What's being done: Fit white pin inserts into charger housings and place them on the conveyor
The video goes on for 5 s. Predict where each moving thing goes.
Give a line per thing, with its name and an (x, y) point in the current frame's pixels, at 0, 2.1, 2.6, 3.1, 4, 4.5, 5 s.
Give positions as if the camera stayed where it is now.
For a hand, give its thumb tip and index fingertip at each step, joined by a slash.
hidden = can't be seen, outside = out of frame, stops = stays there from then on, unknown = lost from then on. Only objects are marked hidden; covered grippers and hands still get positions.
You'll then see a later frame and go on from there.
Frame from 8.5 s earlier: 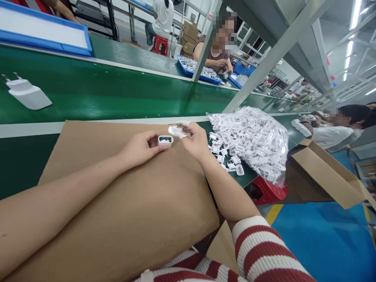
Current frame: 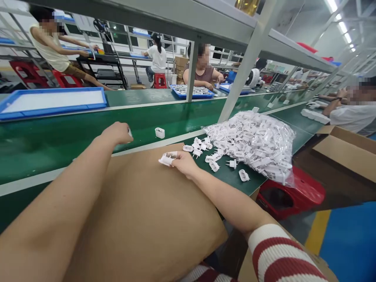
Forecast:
white charger housing: (129, 135) hidden hidden (93, 153) stops
white pin insert: (166, 160) hidden hidden (88, 149) stops
white charger housing: (160, 133) hidden hidden hidden (161, 163) (159, 169) (160, 168)
white pin insert: hidden (186, 139) (176, 141) (171, 152) (172, 156) (169, 157) (169, 162)
right hand: (161, 163)/(163, 159) (184, 143)/(186, 142) (174, 151)/(178, 142) (171, 160)/(169, 150) (166, 157)/(170, 152) (164, 161)/(167, 151) (164, 168)/(164, 157)

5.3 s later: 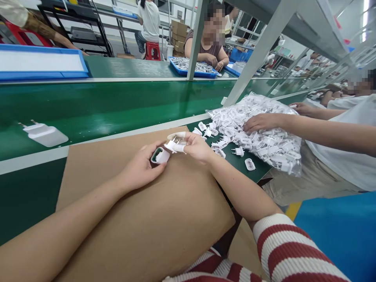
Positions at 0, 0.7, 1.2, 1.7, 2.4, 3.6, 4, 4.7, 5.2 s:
white charger housing: (160, 156) (151, 147) (153, 151) (156, 152) hidden (128, 116) (7, 139) stops
white pin insert: (175, 146) (154, 176) (155, 177) (154, 186) (162, 152) (130, 110) (90, 112) stops
white charger housing: hidden hidden hidden hidden hidden (189, 106) (189, 106) (177, 138) (172, 144)
white pin insert: hidden hidden hidden hidden hidden hidden (209, 125) (204, 124) (187, 131)
left hand: (169, 163)/(167, 143) (151, 148)/(153, 139) (153, 147)/(152, 143) (153, 150)/(156, 144) unknown
right hand: (171, 153)/(170, 141) (163, 182)/(145, 184) (163, 183)/(147, 185) (161, 188)/(148, 192) (170, 153)/(158, 147) (197, 138)/(192, 132) (197, 135)/(193, 130) (184, 124)/(187, 123) (178, 134)/(181, 130)

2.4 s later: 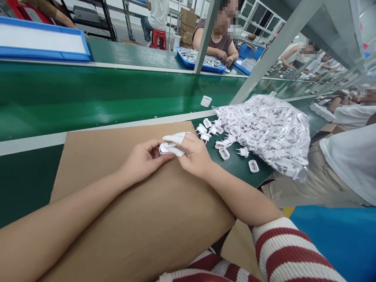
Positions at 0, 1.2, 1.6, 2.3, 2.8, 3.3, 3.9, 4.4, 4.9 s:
white charger housing: hidden (130, 105) outside stops
white pin insert: (167, 146) (133, 98) (89, 96) stops
white charger housing: hidden (197, 100) (197, 100) (183, 132) (176, 139) (174, 139) (172, 140) (174, 142) (143, 117)
white pin insert: hidden hidden (217, 121) (215, 120) (198, 125) (190, 131) (175, 136) (177, 137) (141, 112)
right hand: (173, 148)/(161, 140) (201, 134)/(195, 127) (201, 131)/(197, 126) (190, 119)/(193, 118) (183, 129)/(185, 125) (178, 133)/(183, 123) (183, 141)/(174, 138) (184, 143)/(173, 135) (199, 141)/(195, 135)

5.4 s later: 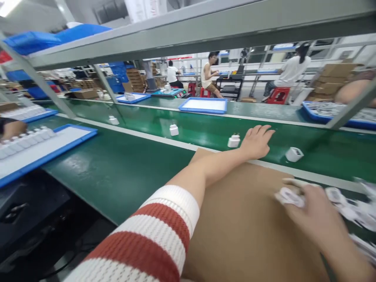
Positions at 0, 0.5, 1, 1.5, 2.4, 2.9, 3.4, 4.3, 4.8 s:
white charger housing: (294, 154) (338, 149) (342, 175) (287, 173) (327, 177) (285, 148) (258, 129) stops
white pin insert: (290, 197) (283, 181) (298, 174) (275, 174) (270, 164) (265, 146) (259, 124) stops
white pin insert: hidden hidden hidden hidden hidden (334, 179) (283, 169) (290, 169) (287, 166)
left hand: (263, 144)/(268, 129) (287, 151)/(302, 143) (281, 173)/(275, 166) (278, 184)/(271, 179) (274, 172)/(262, 168) unknown
right hand: (289, 198)/(287, 185) (286, 195)/(275, 176) (294, 177)/(300, 166) (284, 185)/(274, 168) (287, 173)/(292, 160) (330, 185)/(321, 175) (276, 170)/(282, 167) (277, 166)/(292, 166) (277, 167)/(287, 162)

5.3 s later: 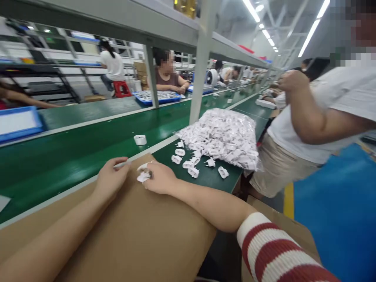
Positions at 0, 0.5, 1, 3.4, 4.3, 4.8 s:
white charger housing: (140, 139) (127, 146) (109, 206) (73, 168) (73, 168) hidden
white pin insert: (144, 175) (137, 179) (145, 171) (67, 163) hidden hidden
white pin insert: hidden hidden hidden (151, 160) (145, 175) (145, 173)
left hand: (129, 162)/(125, 161) (136, 144)/(129, 141) (137, 197)/(136, 186) unknown
right hand: (140, 183)/(137, 172) (138, 182)/(134, 176) (139, 176)/(143, 167) (149, 163)/(148, 157) (145, 177)/(138, 169) (147, 173)/(139, 165)

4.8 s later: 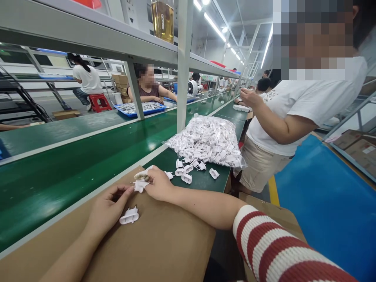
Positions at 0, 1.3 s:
left hand: (136, 187)/(132, 190) (120, 186)/(118, 182)

